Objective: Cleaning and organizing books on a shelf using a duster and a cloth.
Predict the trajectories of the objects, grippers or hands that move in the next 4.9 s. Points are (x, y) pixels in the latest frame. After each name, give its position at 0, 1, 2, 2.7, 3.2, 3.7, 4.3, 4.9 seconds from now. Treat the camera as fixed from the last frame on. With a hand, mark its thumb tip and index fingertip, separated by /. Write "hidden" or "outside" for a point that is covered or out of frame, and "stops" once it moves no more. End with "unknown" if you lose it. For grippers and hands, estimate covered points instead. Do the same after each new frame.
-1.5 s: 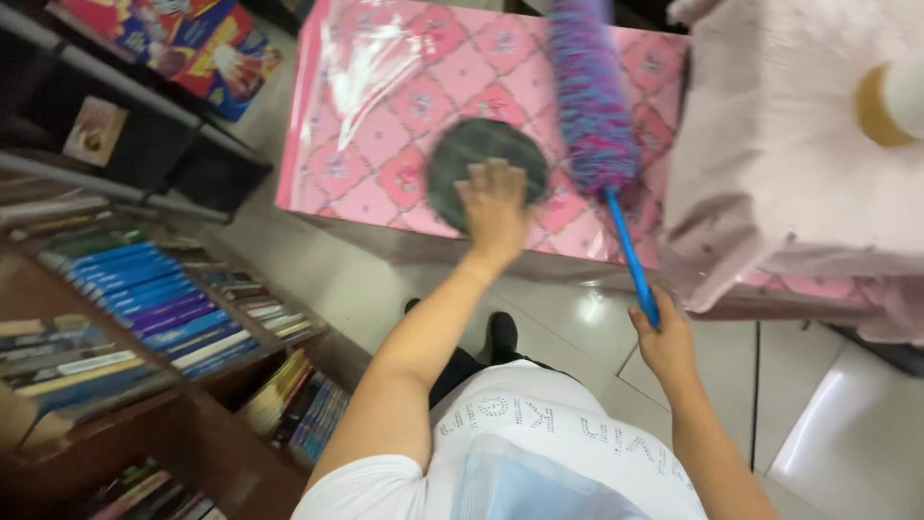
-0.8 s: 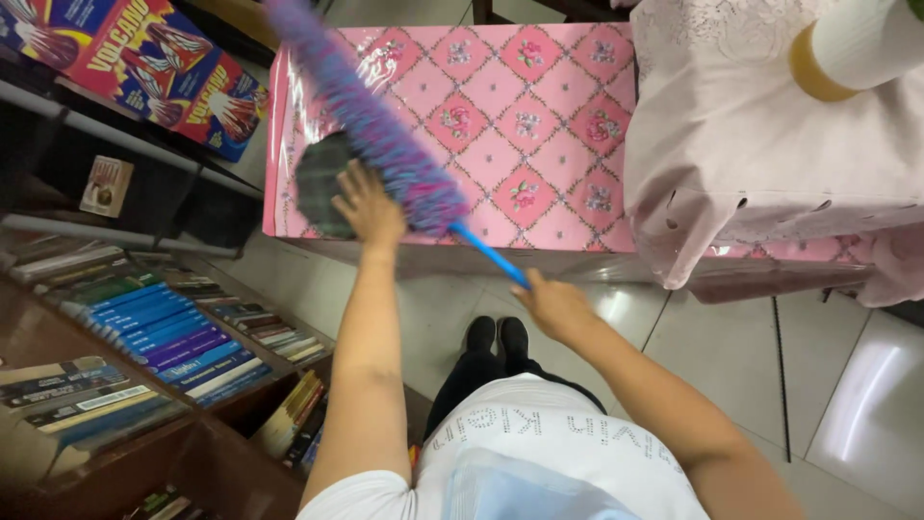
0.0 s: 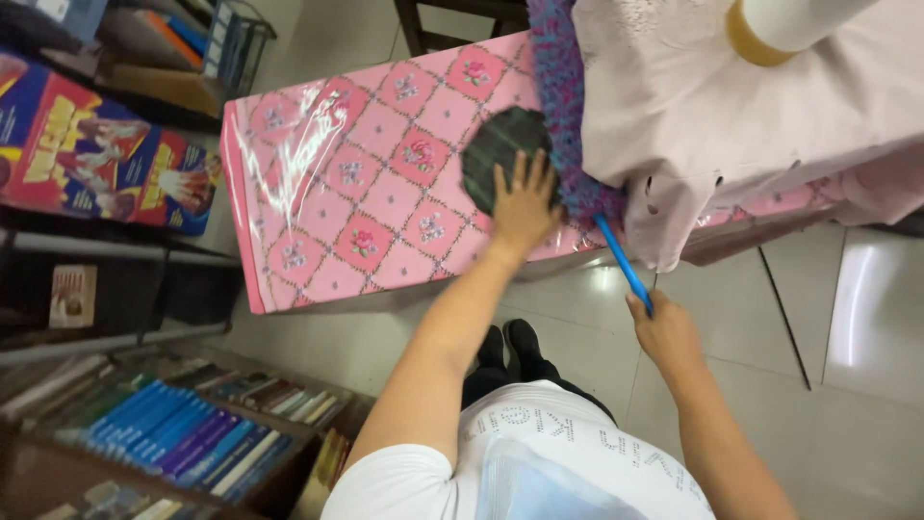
purple and blue fluffy duster with blue handle: (573, 159) (416, 137) (531, 133) (486, 200) (467, 303) (508, 346) outside outside
round dark plaid cleaning cloth: (513, 162) (349, 244) (542, 228) (551, 283) (543, 398) (557, 450) outside outside
left hand: (559, 207)/(551, 165) (403, 246)/(370, 221) (563, 273)/(581, 230) (589, 302)/(582, 269) (556, 419)/(529, 412) (578, 458)/(567, 451) outside/(917, 393) outside
right hand: (632, 297)/(647, 307) (552, 240)/(567, 233) (623, 271)/(644, 276) (611, 297)/(611, 277) (609, 331)/(591, 315) (655, 355)/(638, 330) outside outside

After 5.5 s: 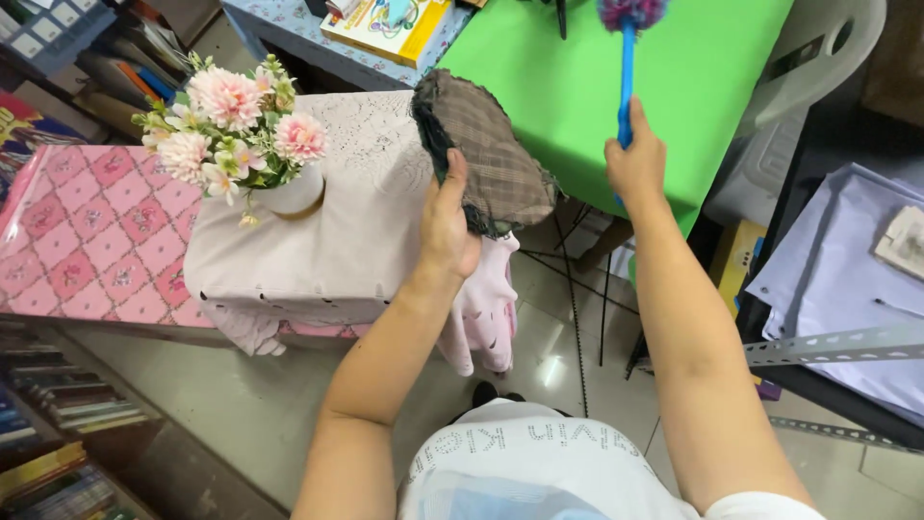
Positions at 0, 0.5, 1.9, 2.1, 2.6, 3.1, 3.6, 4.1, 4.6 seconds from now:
purple and blue fluffy duster with blue handle: (631, 14) outside outside outside outside outside outside outside outside
round dark plaid cleaning cloth: (484, 152) (509, 103) outside outside outside (629, 0) outside outside outside
left hand: (451, 156)/(471, 133) (486, 95)/(501, 79) outside outside outside outside outside stops
right hand: (614, 142)/(636, 98) (587, 143)/(610, 104) (641, 57)/(660, 20) (633, 92)/(668, 46) outside outside (664, 15)/outside outside outside

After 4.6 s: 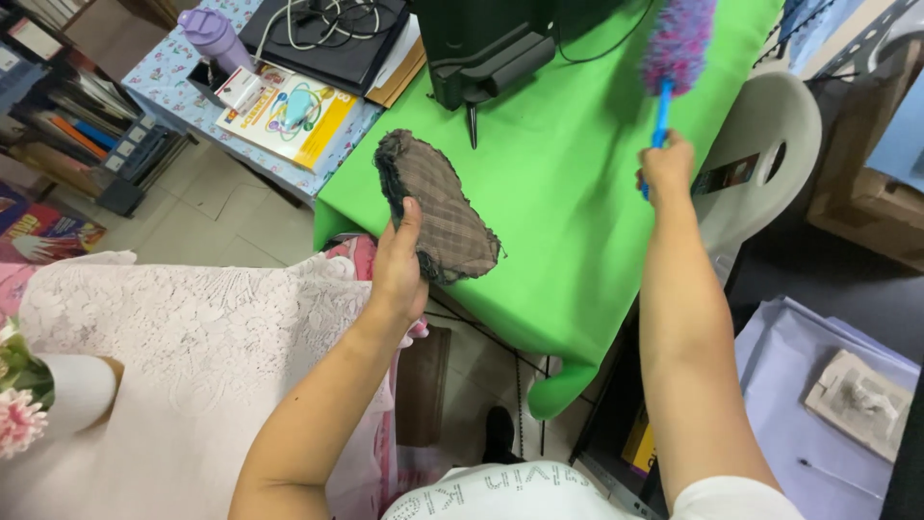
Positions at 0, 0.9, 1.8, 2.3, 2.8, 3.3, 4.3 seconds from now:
purple and blue fluffy duster with blue handle: (679, 40) (622, 112) (687, 132) (556, 202) (525, 213) (477, 218) (538, 250)
round dark plaid cleaning cloth: (436, 209) (464, 224) (454, 250) (442, 260) (401, 291) (371, 300) (376, 321)
left hand: (407, 202)/(412, 181) (434, 210)/(449, 199) (426, 239)/(444, 228) (411, 248)/(438, 239) (371, 281)/(400, 268) (338, 293)/(370, 281) (348, 311)/(374, 295)
right hand: (646, 152)/(667, 123) (592, 257)/(612, 226) (636, 242)/(656, 215) (517, 353)/(530, 334) (475, 363)/(497, 339) (445, 371)/(470, 344) (513, 400)/(544, 381)

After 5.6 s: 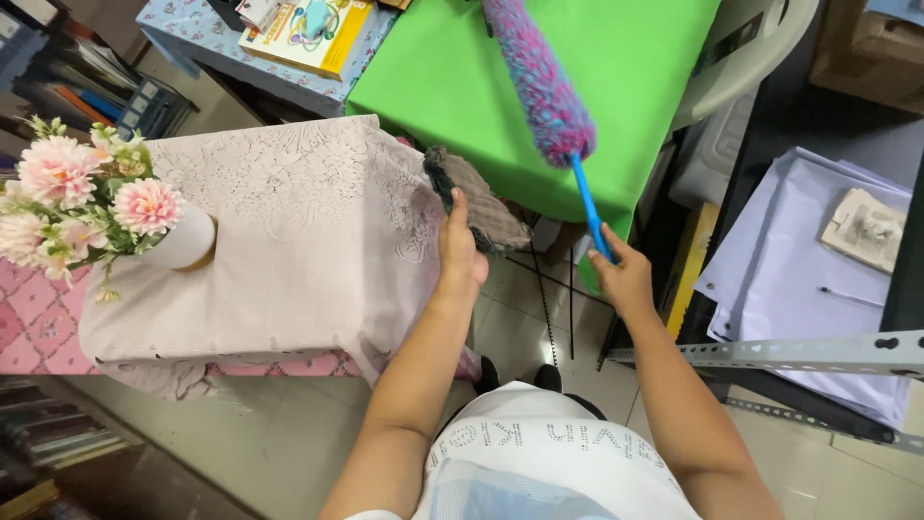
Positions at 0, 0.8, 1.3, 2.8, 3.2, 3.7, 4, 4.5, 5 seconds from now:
purple and blue fluffy duster with blue handle: (549, 104) (618, 74) (679, 49) (653, 58) (627, 86) (596, 86) (581, 76) (573, 73) (669, 43)
round dark plaid cleaning cloth: (475, 201) (492, 197) (497, 202) (504, 207) (502, 208) (516, 208) (522, 212) (516, 212) (511, 215)
left hand: (456, 191)/(467, 185) (470, 189)/(478, 185) (477, 190)/(485, 184) (485, 194)/(497, 191) (485, 198)/(490, 192) (500, 197)/(505, 197) (509, 200)/(504, 195) (498, 202)/(498, 195) (496, 205)/(491, 197)
right hand: (593, 250)/(606, 219) (658, 231)/(674, 205) (659, 215)/(684, 187) (655, 234)/(671, 203) (653, 259)/(668, 226) (644, 258)/(653, 223) (663, 223)/(664, 195) (621, 236)/(628, 204) (690, 191)/(696, 168)

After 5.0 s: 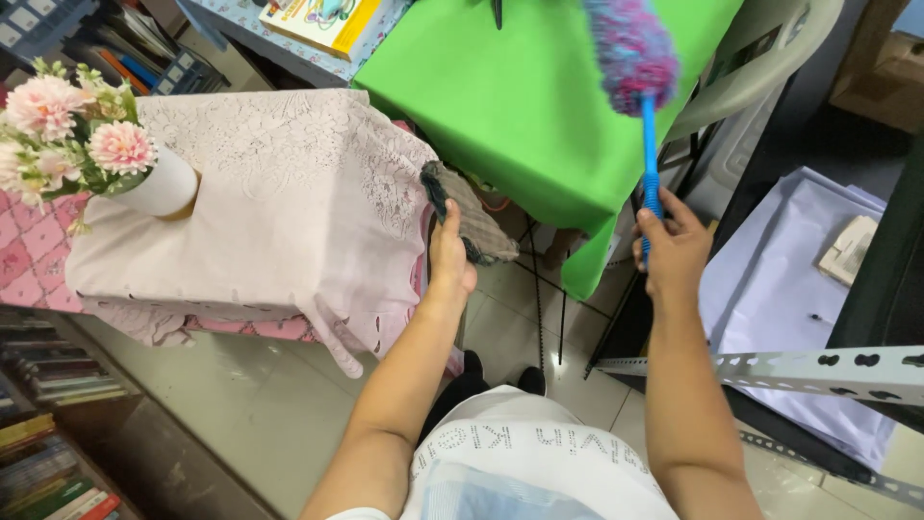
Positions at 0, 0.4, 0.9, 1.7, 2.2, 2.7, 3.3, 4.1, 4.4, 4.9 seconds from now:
purple and blue fluffy duster with blue handle: (635, 61) (590, 53) (616, 60) (546, 109) (569, 87) (581, 78) (685, 38) (714, 44) (656, 47) (617, 110)
round dark plaid cleaning cloth: (468, 214) (475, 211) (472, 207) (483, 207) (470, 204) (479, 183) (478, 163) (479, 160) (492, 157) (495, 168)
left hand: (450, 202)/(454, 194) (456, 199)/(460, 194) (451, 195)/(463, 189) (464, 195)/(469, 190) (452, 191)/(462, 189) (462, 168)/(471, 176) (462, 143)/(473, 149) (462, 139)/(475, 148) (476, 137)/(487, 142) (477, 151)/(492, 152)
right hand: (641, 213)/(654, 191) (600, 205)/(621, 177) (604, 216)/(625, 187) (584, 250)/(596, 222) (594, 229)/(613, 206) (595, 213)/(609, 198) (641, 160)/(657, 151) (677, 148)/(684, 144) (624, 173)/(642, 161) (588, 252)/(602, 236)

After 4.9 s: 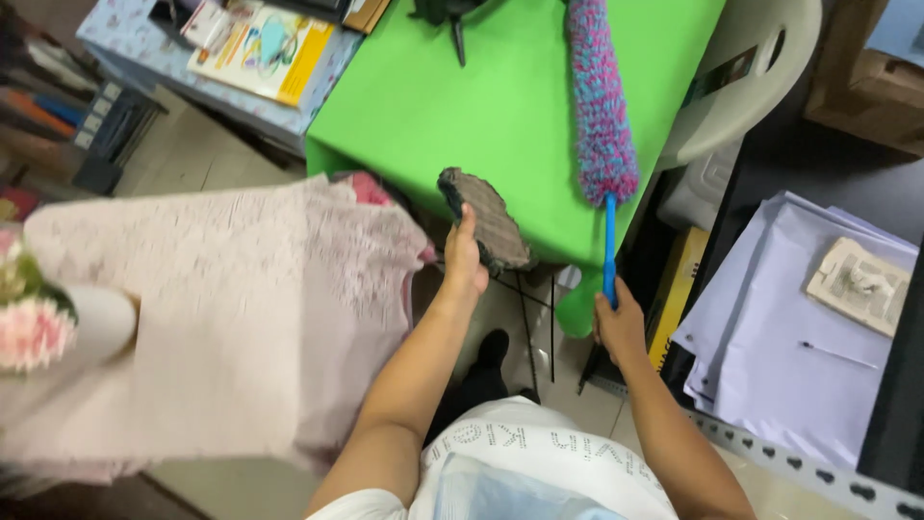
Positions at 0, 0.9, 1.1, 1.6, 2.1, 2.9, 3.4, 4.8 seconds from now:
purple and blue fluffy duster with blue handle: (605, 142) (417, 237) (388, 232) (575, 310) (479, 314) (434, 379) outside outside
round dark plaid cleaning cloth: (485, 220) (410, 315) (380, 350) (347, 406) (334, 436) (241, 503) outside outside
left hand: (465, 207)/(478, 200) (386, 310)/(402, 291) (355, 348)/(377, 324) (318, 405)/(349, 375) (301, 442)/(339, 412) (201, 514)/(243, 476) outside outside
right hand: (596, 295)/(606, 273) (485, 386)/(493, 354) (448, 368)/(460, 340) (518, 438)/(528, 434) (490, 453)/(500, 439) (408, 489)/(417, 489) outside (9, 392)/(21, 374)

